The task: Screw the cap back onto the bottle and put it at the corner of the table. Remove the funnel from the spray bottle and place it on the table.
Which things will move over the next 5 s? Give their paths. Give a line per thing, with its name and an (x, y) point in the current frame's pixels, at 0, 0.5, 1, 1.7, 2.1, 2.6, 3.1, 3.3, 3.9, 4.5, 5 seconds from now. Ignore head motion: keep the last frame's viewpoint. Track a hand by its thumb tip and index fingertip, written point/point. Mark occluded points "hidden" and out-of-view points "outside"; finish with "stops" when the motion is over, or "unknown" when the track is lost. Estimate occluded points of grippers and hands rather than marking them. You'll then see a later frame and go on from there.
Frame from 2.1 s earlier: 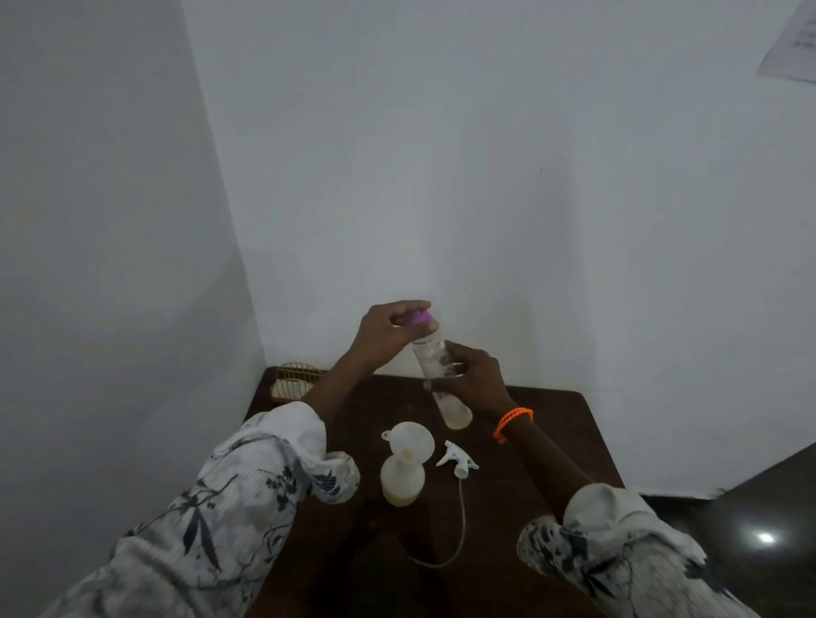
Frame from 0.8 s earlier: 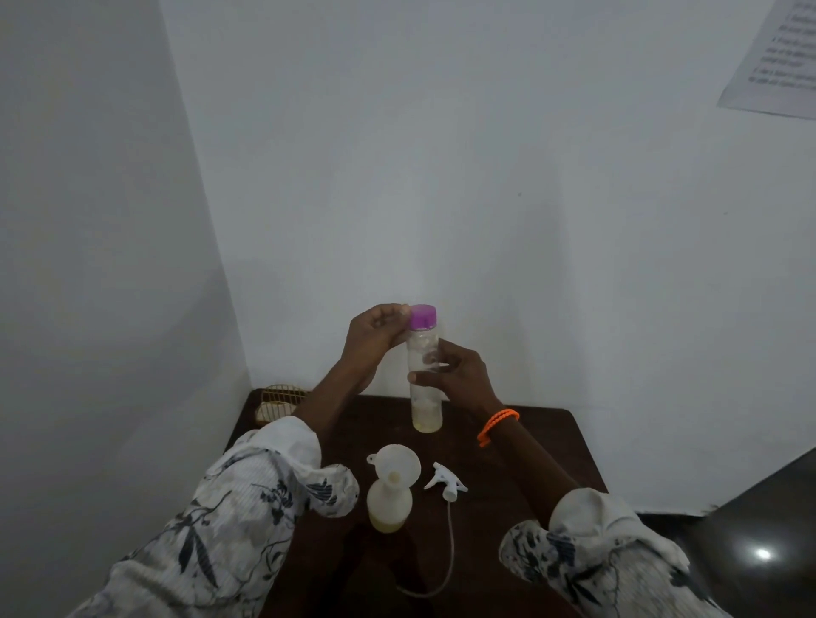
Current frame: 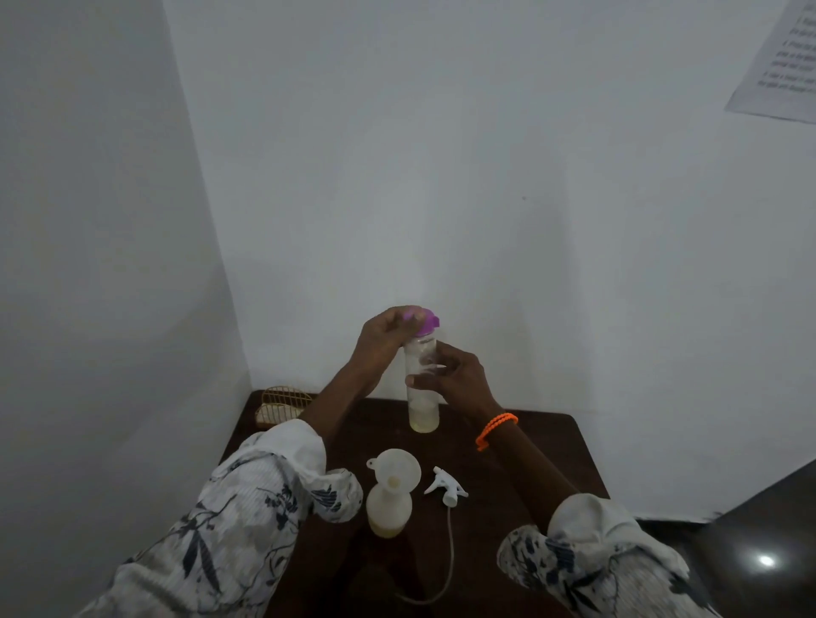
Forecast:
clear plastic bottle: (422, 382) (420, 383) (412, 388) (383, 389) (363, 398) stops
purple bottle cap: (423, 322) (421, 323) (411, 330) (382, 347) (366, 364) stops
white funnel: (396, 470) (396, 470) (396, 470) (396, 470) (396, 470) (396, 470) (396, 470) (396, 470) (398, 471) (406, 468) (407, 448)
left hand: (420, 312)/(422, 313) (416, 308)/(415, 316) (411, 326)/(416, 323) (374, 347)/(378, 335) (361, 368)/(360, 355) (359, 364)/(348, 352) (367, 422)/(366, 420) (375, 442)/(378, 448) (375, 471)/(375, 465) (381, 467)/(380, 460) (384, 432)/(388, 427)
right hand: (408, 380)/(418, 357) (406, 379)/(416, 353) (400, 388)/(409, 364) (373, 383)/(379, 364) (359, 387)/(368, 369) (361, 393)/(374, 367) (412, 426)/(415, 421) (429, 453)/(429, 455) (424, 473)/(423, 469) (428, 474)/(428, 464) (432, 455)/(427, 451)

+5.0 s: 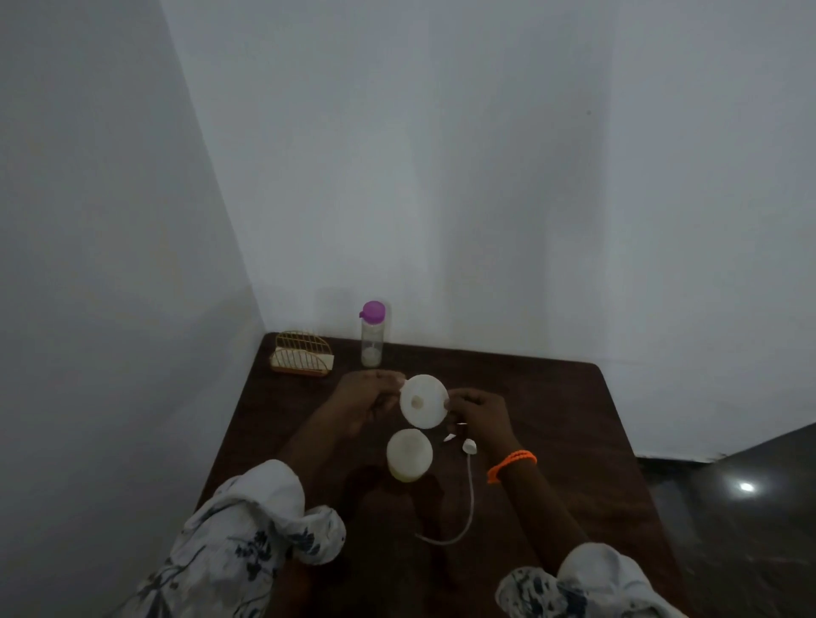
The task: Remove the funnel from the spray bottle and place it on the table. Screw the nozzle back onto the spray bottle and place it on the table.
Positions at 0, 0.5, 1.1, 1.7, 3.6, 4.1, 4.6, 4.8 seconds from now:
white funnel: (423, 400) (430, 350) (412, 356) (415, 355) (407, 359) stops
translucent spray bottle: (409, 455) (409, 455) (409, 455) (409, 455) (415, 432) (419, 436) (416, 432) (415, 424)
white spray nozzle with tube: (463, 440) (463, 440) (463, 440) (463, 440) (492, 351) (478, 353) (478, 331) (472, 341)
left hand: (400, 383)/(403, 377) (413, 349)/(411, 352) (405, 375)/(402, 373) (404, 378)/(403, 373) (422, 460)/(410, 401) (424, 462)/(411, 400) (422, 458)/(408, 403) (427, 451)/(410, 400)
right hand: (448, 406)/(444, 403) (448, 363)/(444, 362) (420, 363)/(425, 355) (430, 370)/(433, 358) (490, 351)/(494, 351) (475, 349)/(479, 350) (470, 343)/(490, 339) (457, 361)/(483, 340)

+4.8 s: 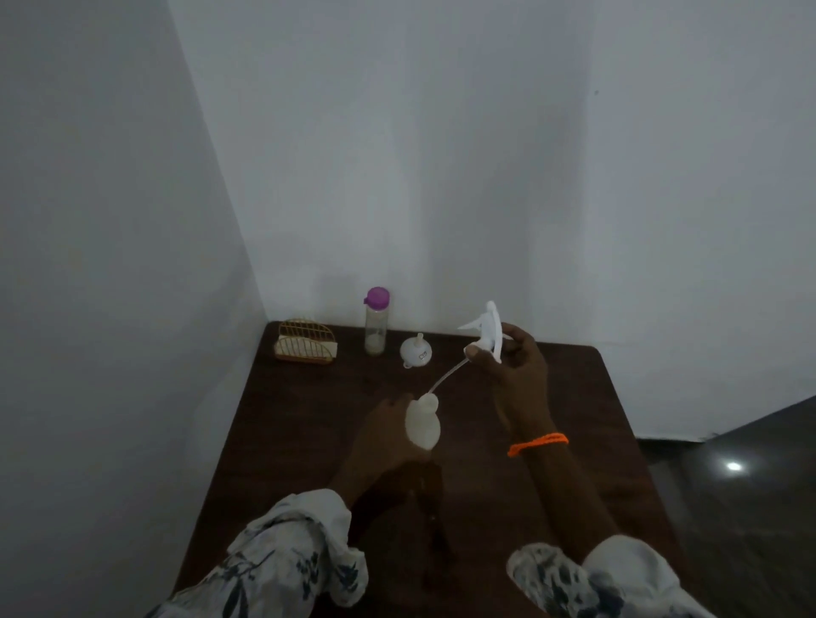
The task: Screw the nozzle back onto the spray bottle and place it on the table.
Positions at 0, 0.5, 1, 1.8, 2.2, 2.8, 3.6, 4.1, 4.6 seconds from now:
white spray nozzle with tube: (487, 331) (448, 372) (441, 374) (453, 372) stops
left hand: (436, 452)/(416, 397) (443, 449)/(420, 389) (438, 441)/(417, 386) (448, 436)/(427, 386) (446, 430)/(426, 389) (452, 438)/(430, 390) (452, 439)/(426, 387) (457, 434)/(432, 395) (458, 435)/(433, 393)
right hand: (470, 354)/(497, 330) (434, 399)/(445, 374) (421, 399)/(434, 379) (417, 386)/(439, 374) (427, 391)/(438, 381) (432, 394)/(440, 382) (428, 391)/(436, 381) stops

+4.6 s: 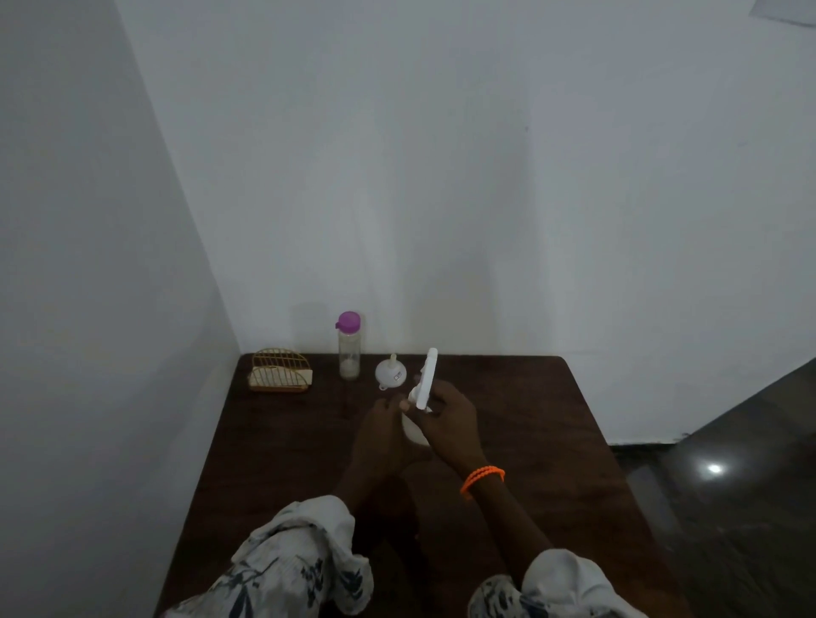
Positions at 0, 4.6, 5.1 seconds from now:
translucent spray bottle: (413, 427) (442, 389) (449, 367)
white spray nozzle with tube: (426, 378) (446, 349) (459, 335)
right hand: (404, 406)/(415, 394) (445, 376)/(460, 361) (455, 359)/(470, 348)

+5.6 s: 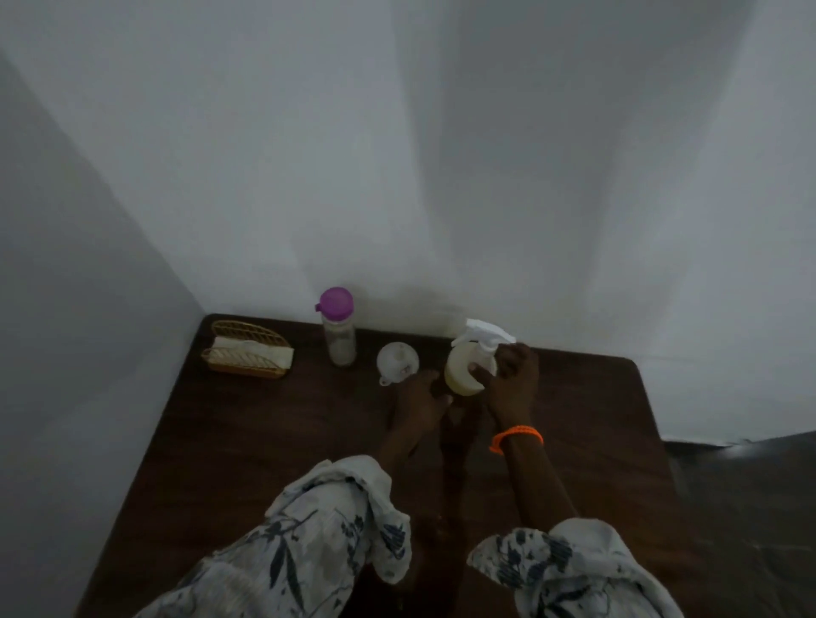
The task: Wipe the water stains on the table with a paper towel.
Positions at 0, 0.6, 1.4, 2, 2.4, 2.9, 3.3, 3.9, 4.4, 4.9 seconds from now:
folded paper towel: (251, 353) (251, 353) (250, 351) (313, 403) (333, 424) (320, 418) (311, 412) (274, 499) (341, 608) (434, 534)
left hand: (451, 400)/(440, 379) (242, 353)/(257, 376) (240, 342)/(250, 370) (296, 413)/(302, 418) (316, 437)/(309, 419) (282, 447)/(290, 433) (296, 440)/(301, 412) (241, 538)/(255, 519) outside (405, 566)/(410, 529)
right hand: (467, 375)/(504, 352) (307, 381)/(298, 375) (291, 350)/(290, 350) (335, 390)/(335, 395) (353, 420)/(361, 413) (365, 435)/(361, 425) (323, 437)/(324, 417) (286, 533)/(281, 499) outside/(343, 615) (439, 599)/(433, 543)

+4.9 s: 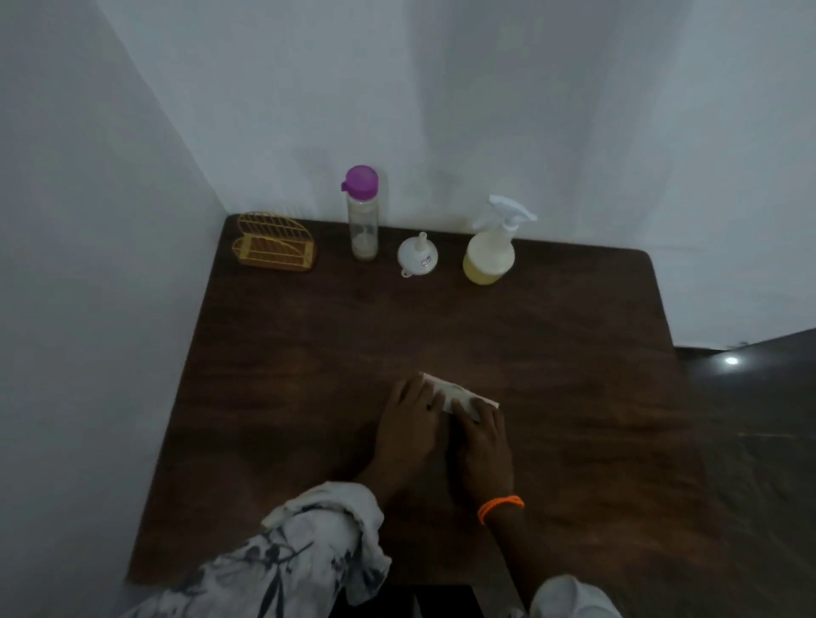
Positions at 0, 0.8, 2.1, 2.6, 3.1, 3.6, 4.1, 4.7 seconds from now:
folded paper towel: (456, 396) (391, 384) (346, 297) (345, 404) (429, 477) (464, 340) (492, 345) (419, 459)
left hand: (433, 421)/(434, 397) (352, 448)/(365, 407) (332, 338)/(339, 300) (315, 458)/(327, 419) (386, 542)/(403, 494) (453, 375)/(455, 348) (477, 372)/(484, 344) (380, 512)/(396, 471)
right hand: (462, 447)/(456, 406) (396, 424)/(389, 393) (356, 323)/(352, 306) (352, 446)/(344, 418) (441, 538)/(425, 495) (480, 375)/(472, 361) (509, 385)/(500, 364) (423, 504)/(412, 471)

